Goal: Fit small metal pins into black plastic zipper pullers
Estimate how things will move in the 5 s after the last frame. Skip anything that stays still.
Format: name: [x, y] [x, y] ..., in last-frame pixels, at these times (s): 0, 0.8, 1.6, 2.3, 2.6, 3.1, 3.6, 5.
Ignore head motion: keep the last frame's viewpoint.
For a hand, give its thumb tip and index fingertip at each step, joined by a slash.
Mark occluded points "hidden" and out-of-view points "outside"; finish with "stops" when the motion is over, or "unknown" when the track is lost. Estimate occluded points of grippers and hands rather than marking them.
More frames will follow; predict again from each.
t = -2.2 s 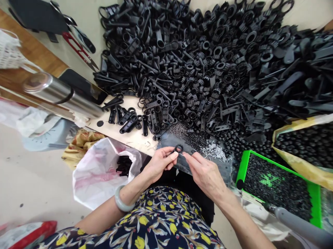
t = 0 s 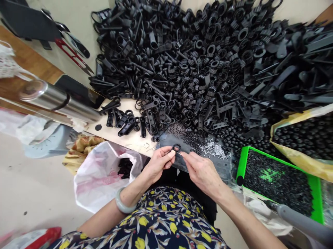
black plastic puller with ring end: [174, 149] [175, 149] [171, 141] [173, 152] [174, 167] [172, 166] [175, 169] [174, 144]
thin metal pin tool: [180, 153] [180, 153] [189, 147] hidden hidden hidden hidden [184, 135]
left hand: [178, 151]/[179, 152] [176, 151]/[179, 151] [174, 147]/[175, 139] [178, 159]/[179, 156] [178, 172]/[181, 173] [177, 172]/[180, 172] [181, 176]/[184, 173] [175, 147]/[172, 150]
right hand: [186, 160]/[179, 156] [187, 160]/[179, 154] [193, 157]/[188, 150] [177, 152]/[174, 150] [179, 167]/[176, 161] [178, 168]/[176, 159] [181, 169]/[176, 162] [182, 142]/[179, 142]

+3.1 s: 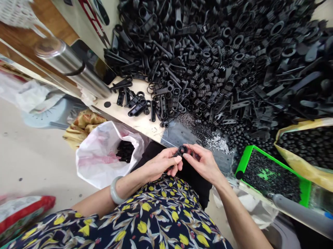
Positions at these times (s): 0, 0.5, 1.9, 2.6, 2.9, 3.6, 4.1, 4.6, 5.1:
black plastic puller with ring end: [180, 152] [181, 155] [182, 133] [183, 132] [185, 135] [185, 138] [178, 137] [178, 133] [173, 130]
thin metal pin tool: hidden hidden [195, 125] [192, 126] hidden hidden hidden [183, 127] hidden
left hand: [186, 157]/[186, 158] [189, 162]/[190, 160] [182, 136]/[179, 138] [183, 135]/[181, 135] [179, 136]/[179, 137] [177, 136]/[179, 138] [172, 136]/[175, 137] [177, 137]/[175, 135] [183, 136]/[180, 138]
right hand: [185, 154]/[182, 147] [187, 156]/[183, 150] [192, 132]/[188, 131] [192, 132]/[188, 133] [194, 134]/[190, 135] [197, 136]/[194, 137] [195, 135]/[191, 136] [186, 131]/[182, 131] unknown

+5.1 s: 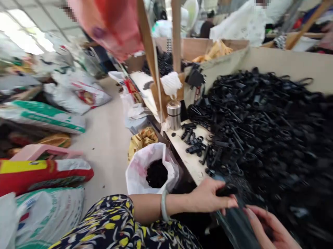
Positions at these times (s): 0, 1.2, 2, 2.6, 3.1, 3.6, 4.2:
black plastic puller with ring end: [227, 190] [230, 206] [228, 202] [232, 207] [235, 209] [235, 210] [240, 215]
left hand: [241, 207]/[232, 205] [247, 226]/[239, 215] [245, 219]/[239, 209] [251, 227]/[244, 215] [245, 224]/[246, 217] [244, 225]/[247, 214] [247, 228]/[252, 214]

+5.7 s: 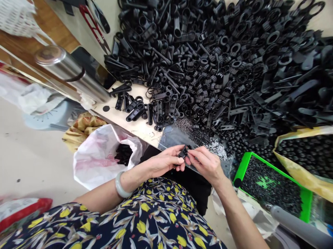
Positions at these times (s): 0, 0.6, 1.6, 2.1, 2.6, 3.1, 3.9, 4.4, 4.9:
black plastic puller with ring end: [184, 152] [183, 153] [183, 153] [181, 149] [181, 150] [180, 149] [180, 149] [180, 152] [132, 110]
left hand: [187, 162]/[190, 150] [188, 163]/[189, 158] [190, 157]/[188, 158] [186, 151]/[185, 152] [186, 152]/[185, 152] [186, 152]/[184, 151] [186, 151]/[184, 152] [184, 156]/[185, 154] [137, 113]/[140, 109]
right hand: [192, 156]/[187, 153] [191, 159]/[186, 154] [190, 158]/[187, 158] [198, 164]/[189, 153] [194, 162]/[188, 154] [191, 161]/[185, 154] [192, 164]/[185, 154] [191, 165]/[185, 164] [194, 160]/[191, 154]

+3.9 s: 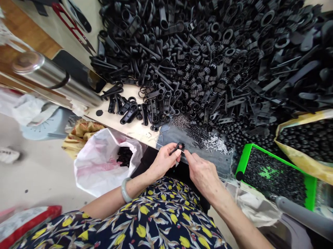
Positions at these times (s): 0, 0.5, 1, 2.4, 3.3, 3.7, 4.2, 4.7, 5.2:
black plastic puller with ring end: [178, 148] [179, 150] [124, 112] hidden hidden hidden hidden hidden hidden
black plastic puller with ring end: hidden hidden hidden [167, 137] [172, 144] [171, 146] [172, 150] [177, 149] [172, 142]
thin metal pin tool: [183, 151] [184, 154] hidden hidden hidden hidden hidden hidden [185, 131]
left hand: [184, 149]/[183, 150] [182, 155]/[184, 152] [129, 115]/[132, 111] [175, 137]/[173, 130] [186, 147]/[181, 141] [185, 149]/[180, 142] [178, 155]/[175, 137] [183, 156]/[184, 152] [178, 144]/[175, 144]
right hand: [192, 161]/[184, 152] [191, 163]/[185, 163] [193, 158]/[190, 152] [179, 149]/[178, 152] [188, 149]/[186, 148] [186, 151]/[186, 150] [182, 149]/[179, 141] [183, 153]/[177, 142] [190, 136]/[188, 136]

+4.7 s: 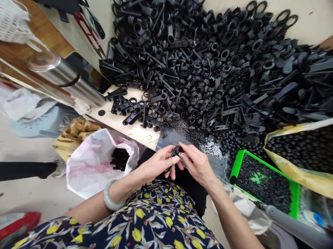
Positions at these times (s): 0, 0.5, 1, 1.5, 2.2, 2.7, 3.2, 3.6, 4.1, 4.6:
black plastic puller with ring end: [176, 151] [172, 145] [171, 147] [188, 152] [178, 142] [175, 139] [174, 144] [173, 148] stops
thin metal pin tool: hidden [185, 135] [190, 137] [194, 140] [201, 144] [199, 142] [201, 146] [201, 145] [200, 148] [198, 149]
left hand: [182, 157]/[183, 154] [179, 146]/[175, 146] [180, 152]/[176, 149] [188, 154]/[187, 155] [191, 143]/[186, 145] [187, 144]/[184, 143] [185, 145]/[182, 147] [185, 146]/[183, 150] [185, 148]/[182, 151] [185, 147]/[181, 152]
right hand: [182, 155]/[177, 145] [189, 140]/[186, 140] [191, 144]/[189, 145] [196, 159]/[193, 158] [191, 147]/[188, 147] [189, 146]/[186, 146] [189, 148]/[186, 147] [188, 147]/[186, 145] [187, 148]/[186, 147] [187, 150]/[185, 148]

